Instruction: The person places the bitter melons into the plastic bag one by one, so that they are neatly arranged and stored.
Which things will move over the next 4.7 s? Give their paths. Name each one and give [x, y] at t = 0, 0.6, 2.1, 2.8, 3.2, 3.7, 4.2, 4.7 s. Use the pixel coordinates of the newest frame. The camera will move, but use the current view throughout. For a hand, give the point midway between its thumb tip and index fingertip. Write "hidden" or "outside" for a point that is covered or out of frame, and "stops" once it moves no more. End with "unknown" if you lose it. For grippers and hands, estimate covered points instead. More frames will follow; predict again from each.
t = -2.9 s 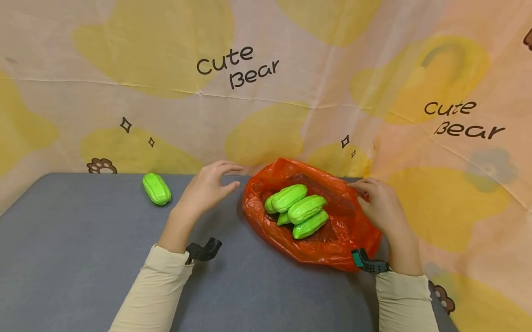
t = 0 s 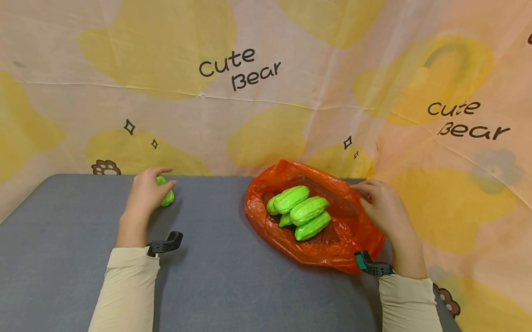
green bitter melon: [163, 191] [163, 191] [172, 194] [177, 195] [177, 195] [180, 195] [183, 191] [188, 182]
left hand: [170, 175] [163, 177] [174, 185] [181, 184] [181, 186] [182, 186] [186, 182] [189, 175]

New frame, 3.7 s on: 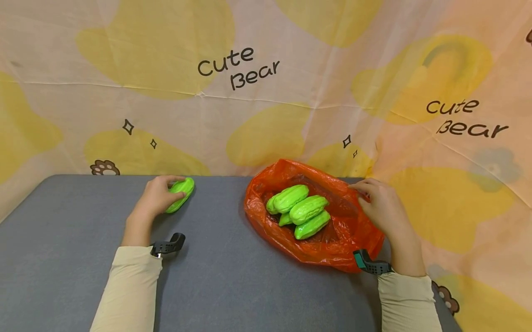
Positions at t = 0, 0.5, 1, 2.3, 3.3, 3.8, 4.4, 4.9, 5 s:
green bitter melon: [179, 195] [183, 190] [187, 181] [237, 171] [279, 175] [295, 182] [304, 187] stops
left hand: [181, 186] [185, 181] [188, 174] [238, 171] [281, 177] [298, 182] [307, 186] stops
right hand: [352, 192] [352, 192] [350, 192] [352, 190] [354, 186] [358, 184] stops

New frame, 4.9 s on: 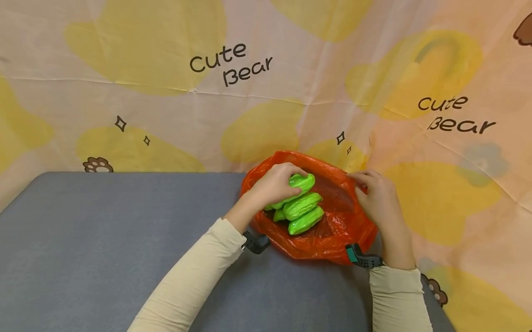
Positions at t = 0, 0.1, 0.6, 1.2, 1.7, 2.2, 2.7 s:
left hand: [302, 184] [302, 184] [302, 188] [303, 187] [302, 186] [293, 185] [265, 182]

